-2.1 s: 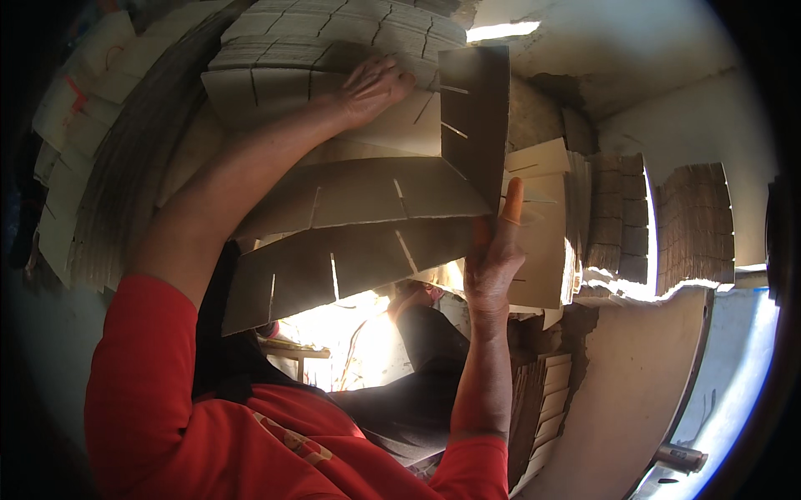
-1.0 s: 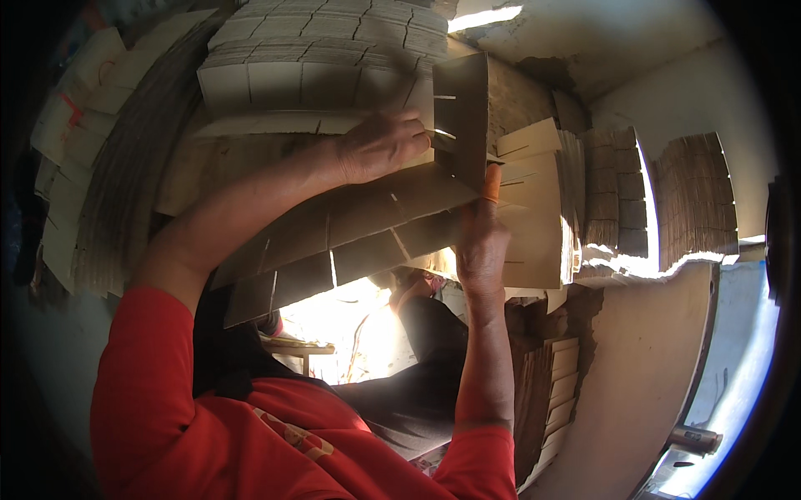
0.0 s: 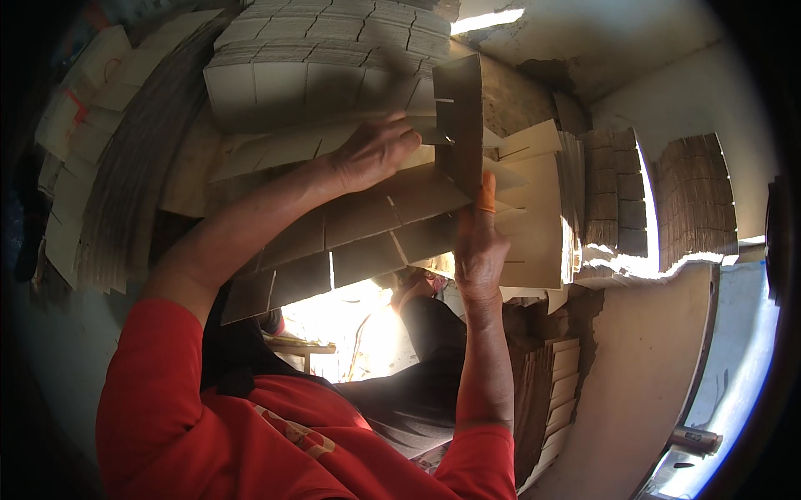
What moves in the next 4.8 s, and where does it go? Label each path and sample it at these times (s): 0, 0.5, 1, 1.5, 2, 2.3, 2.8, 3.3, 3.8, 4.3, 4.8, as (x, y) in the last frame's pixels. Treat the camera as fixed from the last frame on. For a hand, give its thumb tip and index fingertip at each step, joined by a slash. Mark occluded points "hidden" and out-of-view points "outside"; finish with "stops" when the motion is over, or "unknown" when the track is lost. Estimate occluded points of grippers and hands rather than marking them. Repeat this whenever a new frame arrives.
cardboard divider grid: (382, 219) (387, 231) (376, 203) (373, 205) (377, 209) (376, 206) (370, 197) (364, 197) (350, 191) (360, 166) (360, 171)
long slotted cardboard strip: (328, 144) (338, 167) (362, 171) (360, 172) (364, 173) (366, 173) (365, 173) (359, 175) (353, 158) (361, 150) (359, 157)
long slotted cardboard strip: (315, 90) (315, 90) (312, 88) (308, 104) (319, 108) (322, 108) (324, 113) (328, 119) (340, 125) stops
left hand: (397, 148)/(413, 143) (414, 174)/(428, 169) (367, 82)/(378, 62) (370, 95)/(376, 90) (384, 96)/(386, 95) (390, 106)/(393, 104) (394, 115)/(397, 112) (405, 127)/(410, 120) (274, 261)/(283, 202) (218, 174)/(226, 142) (299, 129)/(305, 102)
right hand: (471, 216)/(496, 174) (466, 215)/(491, 173) (469, 208)/(496, 172) (468, 206)/(497, 170) (472, 209)/(500, 173) (471, 220)/(494, 176) (469, 205)/(492, 163) (469, 215)/(474, 175) (469, 208)/(480, 178) (464, 229)/(474, 213) (470, 247)/(478, 214)

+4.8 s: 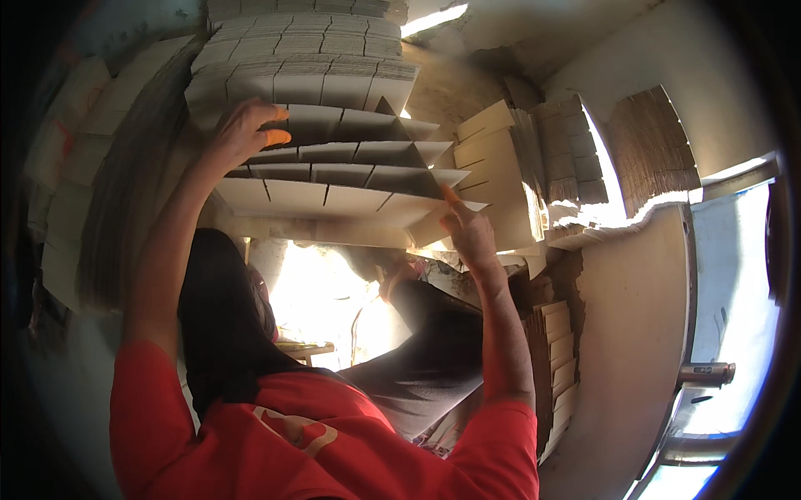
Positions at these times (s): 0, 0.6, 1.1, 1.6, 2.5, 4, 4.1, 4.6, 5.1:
cardboard divider grid: (338, 165) (342, 165) (338, 163) (307, 165) (297, 158) (310, 162) (311, 165) (335, 172) (340, 173)
short slotted cardboard sheet: (491, 177) (499, 186) (529, 113) (409, 126) (405, 127) (369, 129) (368, 131) (384, 171) (384, 171)
short slotted cardboard sheet: hidden hidden hidden hidden hidden (486, 168) (486, 168) (486, 168) (498, 184)
left hand: (280, 134)/(284, 110) (289, 136)/(295, 122) (307, 187)/(311, 150) (331, 202)/(335, 190) (336, 193)/(336, 178) (347, 205)/(349, 188) (344, 213)/(347, 201) (341, 219)/(342, 193) (304, 218)/(303, 189)
right hand: (445, 220)/(447, 190) (522, 217)/(538, 205) (555, 171)/(578, 148) (457, 161)/(469, 116) (452, 158)/(460, 116) (413, 187)/(407, 128) (417, 185)/(410, 126) (463, 185)/(480, 160) (526, 198)/(540, 199)

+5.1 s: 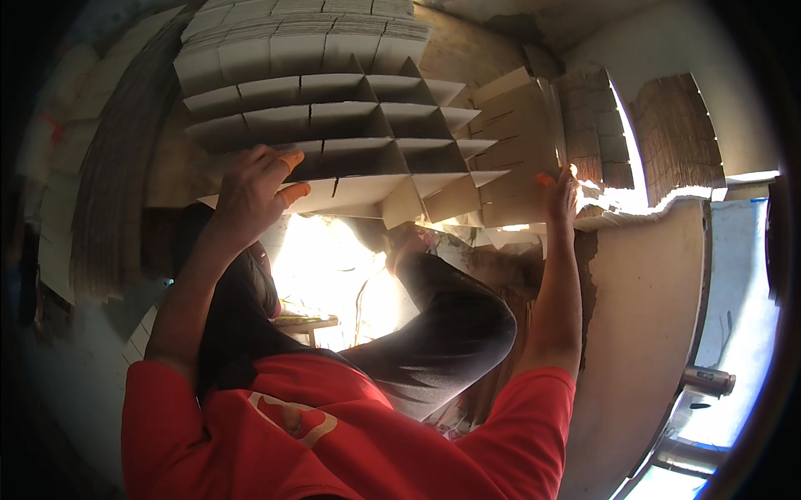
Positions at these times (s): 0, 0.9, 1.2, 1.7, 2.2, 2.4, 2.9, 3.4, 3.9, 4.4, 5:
cardboard divider grid: (340, 140) (296, 142) (293, 140) (304, 139) (315, 140) (327, 132) (344, 136) (310, 141) (270, 146) (259, 144) (283, 145)
short slotted cardboard sheet: (390, 137) hidden hidden hidden (399, 128) (387, 114) (393, 130) (390, 128) hidden hidden hidden
short slotted cardboard sheet: (516, 156) (349, 94) (336, 105) (297, 107) (307, 126) (314, 130) (320, 126) (310, 139) hidden hidden hidden
short slotted cardboard sheet: hidden hidden hidden (507, 145) (507, 145) (507, 145) (507, 145) (523, 130) (277, 72) (261, 91) (253, 95)
left hand: (300, 190)/(298, 158) (299, 188)/(301, 179) (300, 188)/(306, 181) (300, 181)/(309, 172) (305, 182)/(308, 171) (306, 183)/(314, 149) (326, 197)/(334, 124) (245, 199)/(232, 150) (247, 196)/(247, 180) (249, 189)/(250, 182) (254, 183)/(256, 174)
right hand: (544, 174)/(558, 176) (430, 114)/(443, 48) (415, 122)/(420, 68) (363, 164)/(357, 106) (347, 197)/(344, 127) (365, 167)/(367, 126) (535, 177)/(556, 163) (565, 142)/(569, 154) (379, 70)/outside (310, 83)/(319, 21) (284, 88)/(270, 46)

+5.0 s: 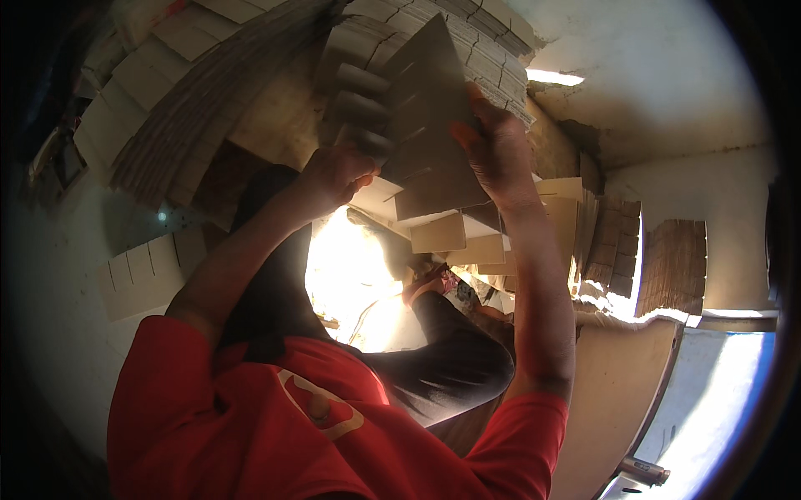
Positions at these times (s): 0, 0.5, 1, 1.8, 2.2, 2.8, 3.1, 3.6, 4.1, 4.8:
cardboard divider grid: (407, 162) (416, 167) (427, 171) (428, 172) (435, 154) (168, 53) (189, 26) hidden hidden hidden
short slotted cardboard sheet: (432, 119) (415, 130) (404, 123) (400, 162) hidden hidden hidden hidden hidden hidden
short slotted cardboard sheet: hidden (561, 236) (561, 236) (561, 236) (561, 236) (561, 236) (553, 245) (624, 212) (589, 160) (579, 161)
long slotted cardboard strip: hidden hidden hidden (417, 96) (417, 96) (417, 96) (417, 96) (417, 96) (416, 101) (412, 118)
left hand: (368, 179)/(375, 173) (372, 179)/(378, 173) (373, 183)/(378, 177) (393, 161)/(434, 105) (390, 144)/(394, 137) (165, 80)/(164, 64) (201, 59)/(189, 52) (398, 102)/(407, 79) (459, 96)/(469, 91) (473, 164)/(474, 162)
right hand: (456, 129)/(461, 90) (432, 146)/(434, 118) (424, 162)/(420, 145) (493, 184)/(512, 168) (505, 201)/(517, 172) (558, 262)/(569, 253) (554, 273)/(573, 272) (594, 251)/(602, 258) (560, 212)/(583, 205) (545, 202)/(574, 192)

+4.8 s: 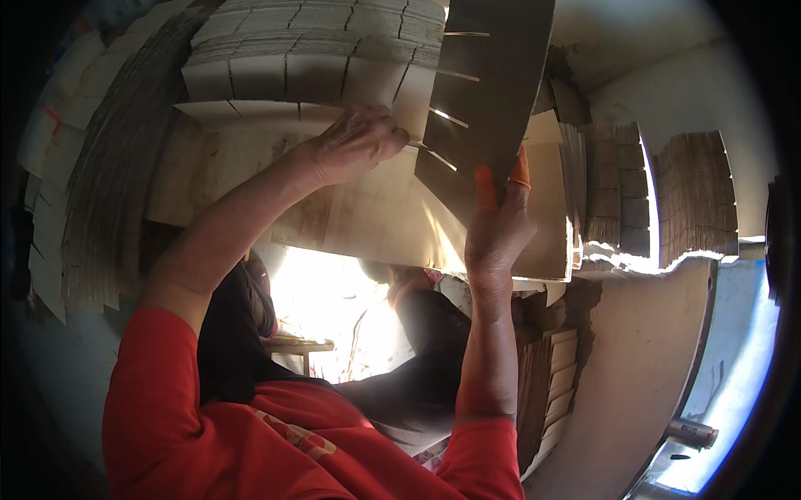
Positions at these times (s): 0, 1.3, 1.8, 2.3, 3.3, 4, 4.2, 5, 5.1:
short slotted cardboard sheet: (486, 100) (467, 66) (473, 75) (461, 94) (474, 117) (484, 112) (478, 97) (473, 115) (477, 119)
long slotted cardboard strip: (307, 117) (356, 214) (367, 221) (370, 230) (359, 258) (372, 256) (372, 260) (370, 270) (371, 269)
long slotted cardboard strip: (310, 77) (300, 88) (304, 90) (306, 113) (334, 171) (358, 204) (358, 203) (359, 219) (362, 218)
long slotted cardboard strip: hidden hidden hidden (307, 87) (307, 87) (307, 87) (305, 85) (306, 116) (311, 120)
left hand: (384, 145)/(384, 144) (362, 73)/(368, 65) (372, 85)/(378, 77) (376, 109)/(383, 108) (412, 185)/(431, 179) (365, 75)/(365, 50) (353, 68)/(367, 49) (381, 98)/(389, 96) (387, 102)/(395, 101)
right hand: (489, 168)/(527, 141) (473, 175)/(500, 151) (480, 180)/(510, 153) (476, 180)/(508, 148) (465, 199)/(510, 159) (484, 194)/(504, 168) (482, 191)/(498, 168) (478, 205)/(506, 172) (475, 206)/(507, 172)

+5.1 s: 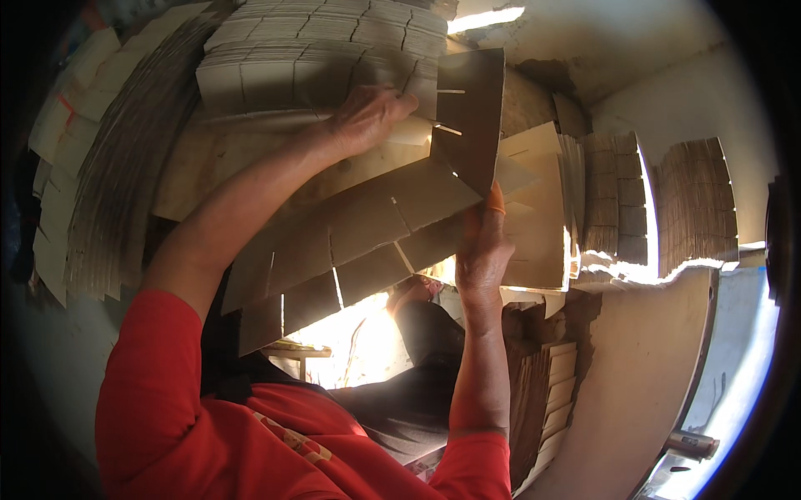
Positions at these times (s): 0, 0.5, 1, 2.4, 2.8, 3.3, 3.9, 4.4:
short slotted cardboard sheet: (468, 122) (458, 129) (450, 114) (454, 140) (458, 160) (458, 162) (457, 168) (458, 180)
long slotted cardboard strip: (360, 220) (356, 218) (353, 228) (356, 236) (357, 250) (359, 249) (358, 251) (369, 236)
long slotted cardboard strip: (315, 122) (340, 146) (341, 166) (356, 178) (365, 190) (368, 192) (367, 192) (361, 186)
long slotted cardboard strip: (310, 85) (310, 85) (309, 90) (312, 118) (323, 120) (327, 127) (328, 137) (344, 142)
left hand: (389, 112)/(396, 110) (412, 146)/(412, 138) (368, 82)/(374, 61) (397, 110)/(397, 108) (401, 121)/(403, 115) (404, 121)/(399, 125) (390, 130)/(397, 123) (322, 284)/(329, 220)
right hand: (472, 212)/(502, 179) (461, 213)/(492, 177) (465, 212)/(487, 180) (464, 226)/(488, 187) (470, 227)/(491, 187) (469, 226)/(488, 188) (471, 231)/(483, 197) (480, 216)/(475, 193)

